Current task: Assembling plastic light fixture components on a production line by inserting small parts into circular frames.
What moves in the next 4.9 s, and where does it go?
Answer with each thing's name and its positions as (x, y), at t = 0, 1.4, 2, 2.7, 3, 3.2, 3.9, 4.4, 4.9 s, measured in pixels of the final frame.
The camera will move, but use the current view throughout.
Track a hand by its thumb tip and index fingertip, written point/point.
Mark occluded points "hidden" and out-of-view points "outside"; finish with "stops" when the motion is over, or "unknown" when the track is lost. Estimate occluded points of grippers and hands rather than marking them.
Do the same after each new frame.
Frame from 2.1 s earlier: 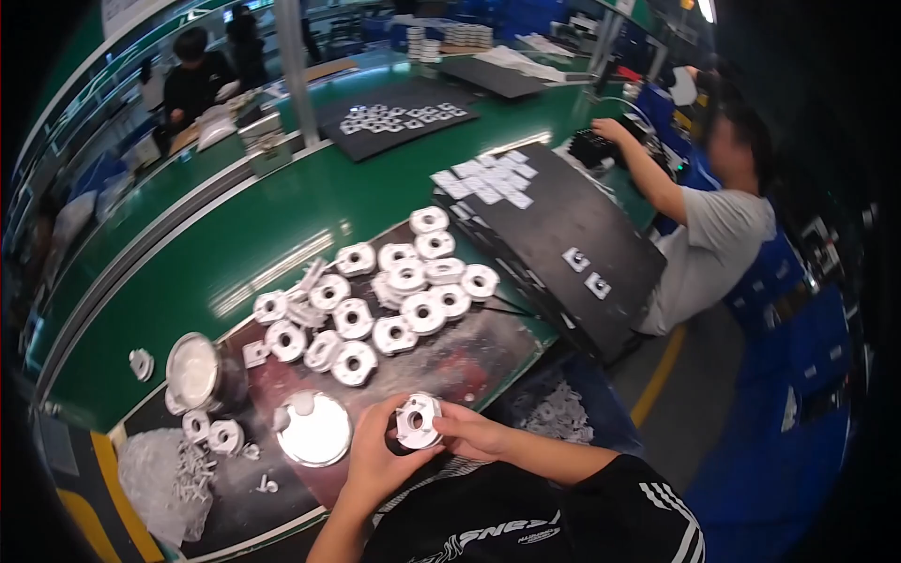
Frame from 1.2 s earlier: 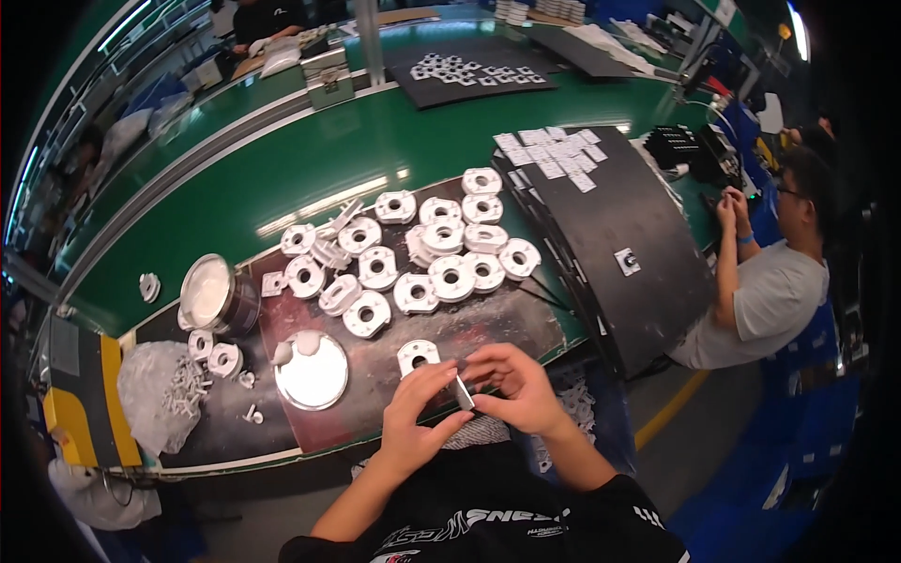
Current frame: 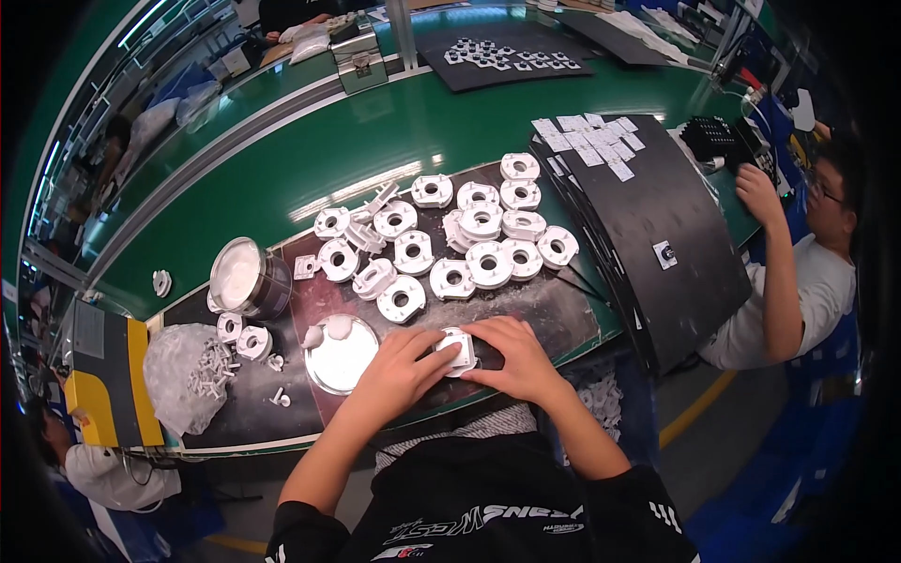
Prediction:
white plastic pin with round head: (284, 401) (284, 401) (300, 401) (349, 370) (343, 335) (345, 336) (348, 332) (339, 340) (387, 376)
left hand: (445, 372)/(457, 348) (345, 399)/(321, 383) (297, 405)/(292, 399) (358, 392)/(356, 379) (326, 395)/(320, 390) (329, 394)/(323, 391) (329, 395)/(323, 391) (325, 395)/(320, 392) (395, 392)/(394, 370)
right hand: (467, 377)/(465, 329) (501, 355)/(500, 335) (429, 395)/(415, 379) (360, 382)/(352, 370) (360, 331)/(352, 324) (364, 336)/(355, 331) (364, 332)/(357, 328) (353, 337)/(348, 329) (406, 376)/(400, 377)

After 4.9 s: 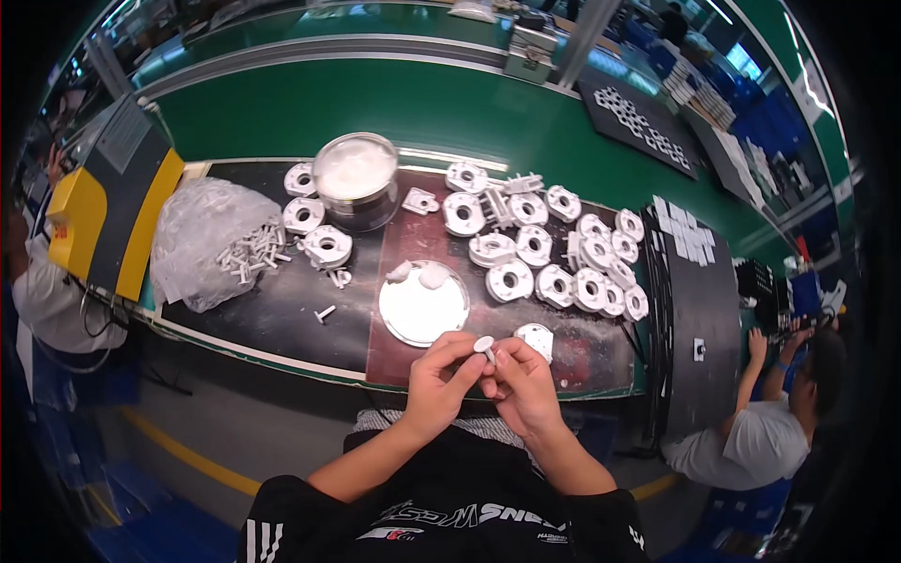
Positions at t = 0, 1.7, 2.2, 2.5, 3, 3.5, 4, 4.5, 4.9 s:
white circular plastic frame: (534, 345) (537, 351) (537, 351) (538, 351) (538, 351) (516, 350) (286, 143) (315, 112) (282, 121)
white square plate with black lens: (535, 341) (539, 347) (539, 348) (540, 348) (541, 348) (515, 343) (285, 136) (316, 109) (282, 117)
white plastic pin with round head: (484, 346) (549, 326) (548, 328) (548, 328) (537, 332) (500, 323) (293, 120) (315, 107) hidden
left hand: (481, 364)/(487, 343) (536, 375)/(526, 316) unknown
right hand: (500, 354)/(489, 351) (553, 321)/(552, 300) (552, 323)/(552, 304) (553, 321)/(553, 304) (537, 330)/(544, 317) (558, 349)/(563, 346) (544, 361)/(551, 367) (536, 369)/(545, 376) (519, 369)/(527, 370)

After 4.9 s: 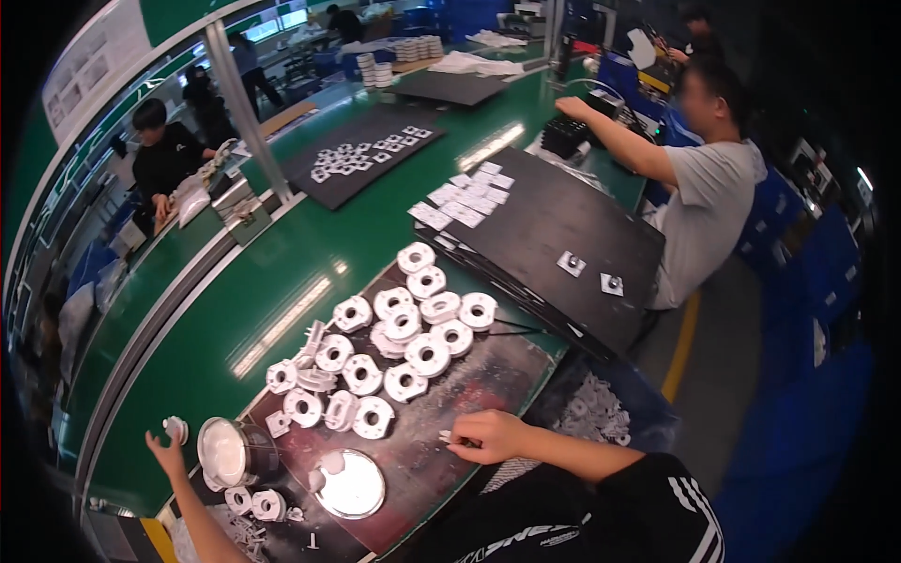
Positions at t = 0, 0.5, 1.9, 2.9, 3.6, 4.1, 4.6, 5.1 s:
white circular plastic frame: (176, 431) (172, 498) stops
white square plate with black lens: (173, 428) (170, 497) stops
white circular plastic frame: (427, 353) (427, 353) (467, 420) (453, 438) (423, 453) stops
white square plate with black lens: (611, 284) (611, 284) (611, 284) (619, 284) (459, 458) (424, 459) stops
left hand: (175, 425)/(151, 424) (315, 532)/(302, 522) (480, 448)/(443, 409) (465, 454)/(454, 416) (475, 476)/(452, 450) (437, 476)/(421, 458) (430, 474)/(430, 456) (435, 474)/(436, 457)
right hand: (455, 449)/(463, 442) (471, 385)/(464, 363) (500, 437)/(498, 429) (619, 291)/(615, 264) (469, 479)/(453, 441) (458, 473)/(435, 423) (450, 471)/(417, 425) (450, 471)/(417, 423)

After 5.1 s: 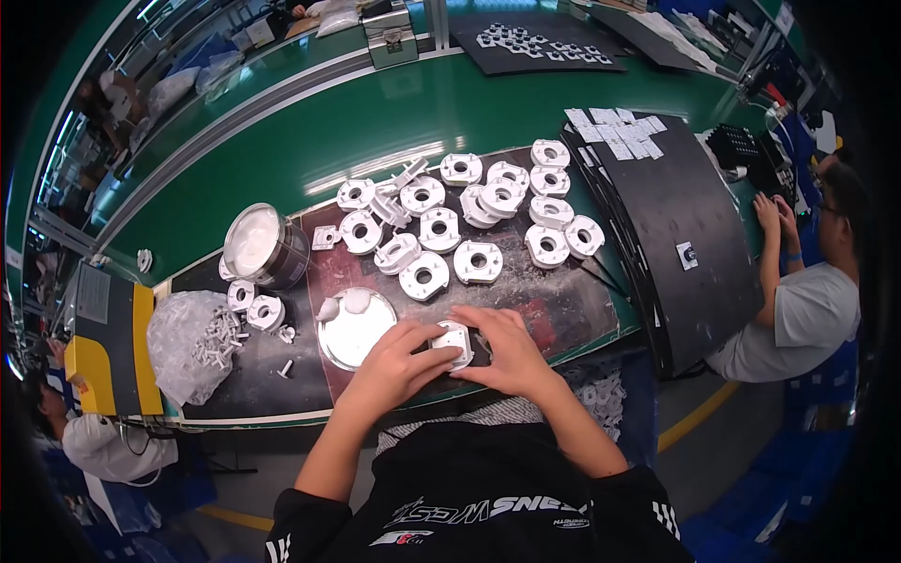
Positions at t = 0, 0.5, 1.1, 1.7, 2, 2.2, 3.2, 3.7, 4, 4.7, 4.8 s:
white plastic pin with round head: (284, 369) (284, 369) (284, 369) (284, 369) (284, 369) (284, 369) (322, 372) (360, 372) (362, 299) (363, 291) (363, 291)
left hand: (444, 369)/(456, 352) (440, 369)/(454, 353) (446, 371)/(458, 350) (443, 369)/(449, 347) (454, 375)/(445, 337) (466, 378)/(440, 327) (332, 385)/(317, 369) (377, 387)/(354, 368) (344, 371)/(324, 359) stops
right hand: (459, 374)/(458, 307) (458, 375)/(457, 311) (461, 375)/(459, 328) (463, 375)/(461, 332) (467, 368)/(466, 336) (470, 362)/(469, 346) (434, 382)/(419, 363) (394, 364)/(374, 361) (385, 299)/(369, 290) (381, 291)/(371, 283) (381, 291)/(373, 283)

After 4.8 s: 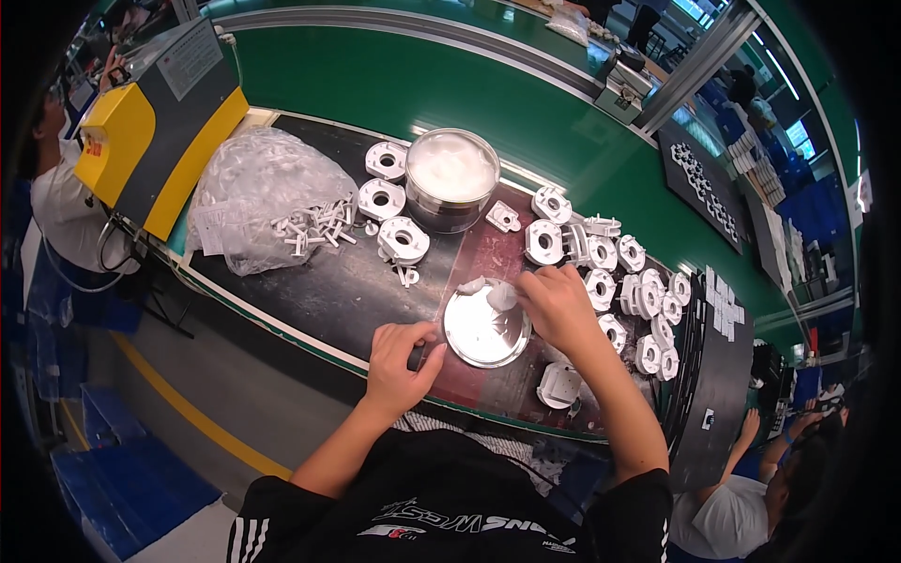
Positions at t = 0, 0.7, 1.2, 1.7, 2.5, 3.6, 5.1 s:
white circular plastic frame: (559, 386) (559, 386) (559, 386) (557, 386) (553, 384) hidden (554, 405)
white square plate with black lens: (562, 381) (562, 381) (562, 381) (562, 383) (557, 382) hidden (557, 402)
white plastic pin with round head: (514, 293) (545, 374) (572, 415) (590, 374) (580, 365) (577, 364) (581, 382)
left hand: (440, 349)/(434, 328) (524, 398)/(529, 372) (551, 418)/(562, 403) (553, 414)/(557, 361) (550, 406)/(554, 359) unknown
right hand: (522, 301)/(524, 291) (544, 385)/(551, 372) (583, 410)/(585, 397) (591, 371)/(595, 364) (582, 360)/(590, 355) (580, 359)/(587, 356) (583, 378)/(593, 372)

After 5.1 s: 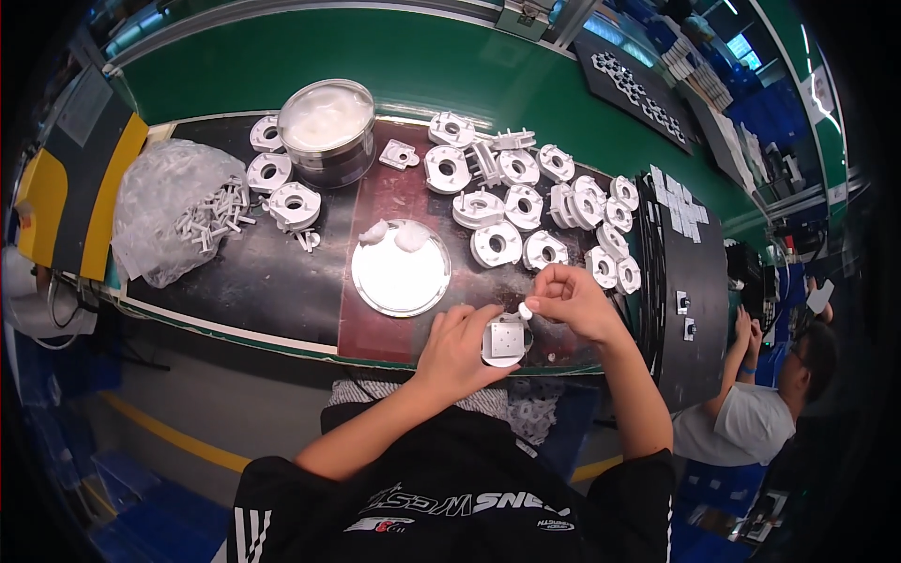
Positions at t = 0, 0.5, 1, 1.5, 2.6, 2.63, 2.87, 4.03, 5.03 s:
white circular plastic frame: (504, 342) (502, 348) (504, 350) (423, 317) (257, 54) stops
white square plate with black lens: (507, 338) (507, 344) (509, 347) (424, 314) (257, 50) stops
white plastic pin with round head: (525, 311) (530, 322) (518, 328) (426, 281) (270, 54) (270, 54) (270, 54) hidden hidden
white circular plastic frame: (268, 134) (268, 134) (268, 134) (268, 134) (268, 134) (268, 134) (271, 135) (522, 338) (523, 339)
white square plate with black lens: (690, 329) (690, 329) (690, 329) (690, 329) (690, 329) (690, 329) (690, 329) (688, 329) (564, 338)
left hand: (509, 366)/(499, 308) (509, 371)/(506, 317) (509, 373)/(509, 318) (447, 350)/(414, 262) (265, 109)/(255, 86) (264, 116)/(260, 92) (267, 168)/(284, 123) (486, 359)/(485, 330) (508, 371)/(512, 328)
right hand: (527, 307)/(538, 298) (536, 316)/(545, 307) (522, 325)/(531, 314) (556, 324)/(556, 330) (529, 338)/(535, 346) (529, 339)/(535, 346) (529, 340)/(538, 350) (683, 331)/(691, 326) (548, 352)/(565, 338)

